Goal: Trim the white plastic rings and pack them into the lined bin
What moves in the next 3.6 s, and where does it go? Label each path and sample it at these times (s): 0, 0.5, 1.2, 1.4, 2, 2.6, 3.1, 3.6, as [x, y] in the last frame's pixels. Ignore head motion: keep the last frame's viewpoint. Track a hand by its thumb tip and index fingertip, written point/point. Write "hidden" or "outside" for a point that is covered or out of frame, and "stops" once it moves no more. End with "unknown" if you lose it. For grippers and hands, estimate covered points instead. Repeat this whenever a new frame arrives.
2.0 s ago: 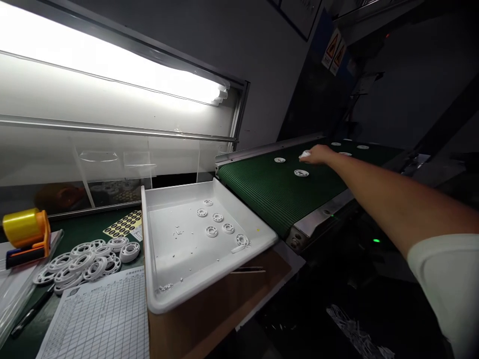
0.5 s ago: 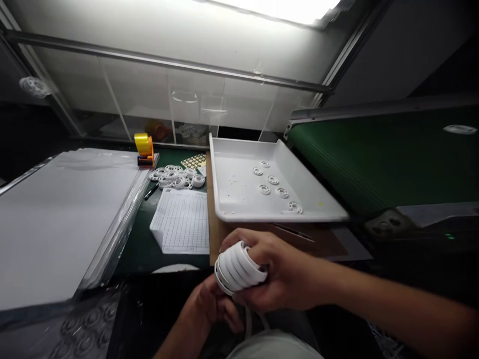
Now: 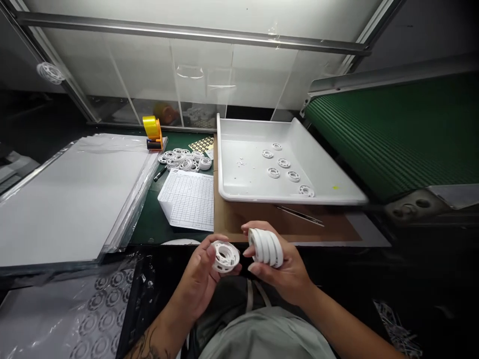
stack of white plastic rings: [266, 247] [242, 250] [258, 176] [260, 162] [257, 248] [303, 257] [322, 257] [316, 256]
left hand: [215, 241]/[226, 240] [241, 267]/[227, 240] [221, 264]/[231, 266] [224, 257]/[229, 249] [268, 271]/[252, 227] [325, 276]/[295, 234] [354, 275]/[316, 242] [335, 261]/[313, 238]
right hand: [247, 266]/[246, 256] [259, 258]/[236, 245] unknown

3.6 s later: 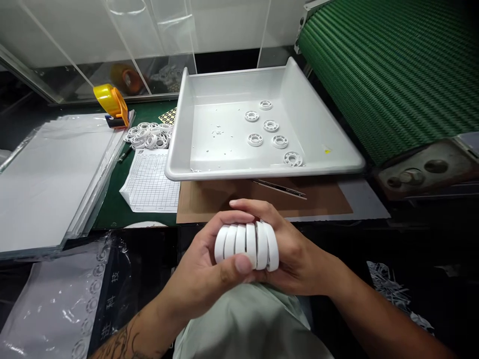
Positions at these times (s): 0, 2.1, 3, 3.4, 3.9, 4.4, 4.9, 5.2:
stack of white plastic rings: [246, 246] [309, 241] [229, 267] [226, 263] [235, 261] [238, 266] [244, 288] [252, 278]
left hand: [256, 257]/[252, 223] [132, 130]/[127, 132] [249, 343]/[220, 240] [236, 301]/[229, 228] [245, 314]/[230, 236] [237, 299]/[230, 241] [228, 305]/[232, 266] [203, 235]/[235, 249]
right hand: [243, 280]/[228, 228] [289, 261]/[275, 252] [200, 286]/[205, 250] [207, 291]/[201, 250] [220, 302]/[218, 273] [228, 293]/[212, 255] [236, 281]/[214, 243] [248, 290]/[223, 238]

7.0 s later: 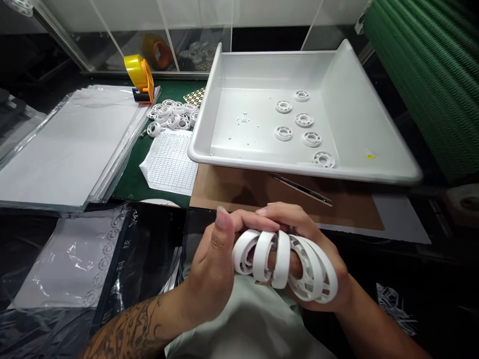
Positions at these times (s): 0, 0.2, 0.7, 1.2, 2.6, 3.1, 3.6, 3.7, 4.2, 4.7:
stack of white plastic rings: [284, 263] [288, 257] [273, 249] [267, 253] [263, 250] [256, 236] [254, 239] [256, 240] [247, 241] [249, 245]
left hand: [225, 203]/[278, 232] [233, 210]/[279, 225] [280, 265]/[271, 218] [296, 292]/[279, 230] [259, 262]/[279, 224] [257, 246]/[272, 212] [257, 255]/[272, 214] [258, 260]/[272, 216] [236, 244]/[270, 218] [246, 261]/[270, 221]
right hand: [263, 266]/[263, 223] [262, 263]/[261, 235] [259, 252]/[255, 215] [257, 255]/[247, 228] [296, 281]/[290, 256] [299, 257]/[288, 237] [353, 253]/[313, 231] [318, 261]/[295, 241] [312, 263]/[294, 240] [298, 273]/[284, 252]

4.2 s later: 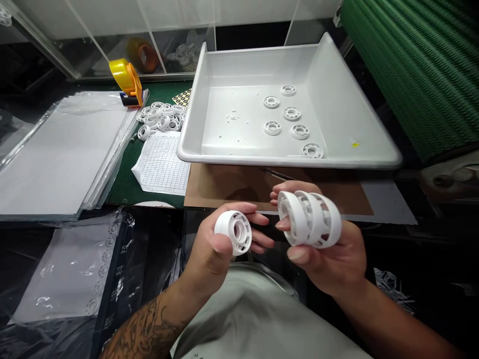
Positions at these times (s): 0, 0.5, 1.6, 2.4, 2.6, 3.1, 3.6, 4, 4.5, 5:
stack of white plastic rings: [234, 232] [234, 236] [202, 244] [204, 222] [205, 226] [215, 233] [209, 233] [211, 235] [221, 242] [223, 247]
short stack of white plastic rings: [309, 218] [307, 229] [264, 186] [260, 184] stops
slim metal trimming knife: [280, 176] [280, 176] [280, 176] [288, 175] [302, 185] hidden hidden hidden [184, 237] hidden
left hand: [219, 234]/[257, 210] [228, 249]/[257, 212] [219, 301]/[223, 206] [199, 205]/[218, 204] [198, 201]/[221, 204] [205, 220]/[229, 210] [203, 223]/[228, 210] [206, 227]/[227, 214] [212, 203]/[236, 234] [222, 208]/[236, 242]
right hand: [292, 247]/[277, 228] [280, 258]/[268, 240] [259, 194]/[265, 201] [297, 183]/[283, 167] [313, 189]/[304, 184] [243, 234]/[220, 202] [234, 239]/[216, 208] [235, 240]/[215, 211] [236, 249]/[210, 215] [233, 253]/[215, 220]

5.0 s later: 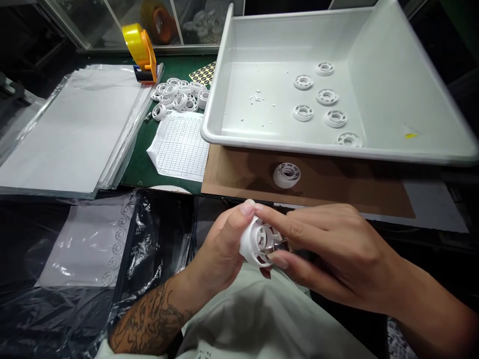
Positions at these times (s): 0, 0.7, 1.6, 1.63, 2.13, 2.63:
stack of white plastic rings: [260, 241] [267, 229] [255, 234] [256, 234] [256, 234] [288, 244]
slim metal trimming knife: [280, 245] [311, 258] [385, 249] [382, 248] [339, 257] hidden
left hand: [263, 197]/[273, 236] [262, 193]/[276, 216] [229, 207]/[283, 211] [231, 210]/[283, 211] [240, 224]/[283, 207] [296, 243]/[299, 229]
right hand: [273, 249]/[249, 210] [279, 257]/[266, 229] [323, 244]/[302, 219] [317, 244]/[298, 224] [283, 254]/[277, 244] [299, 258]/[286, 257]

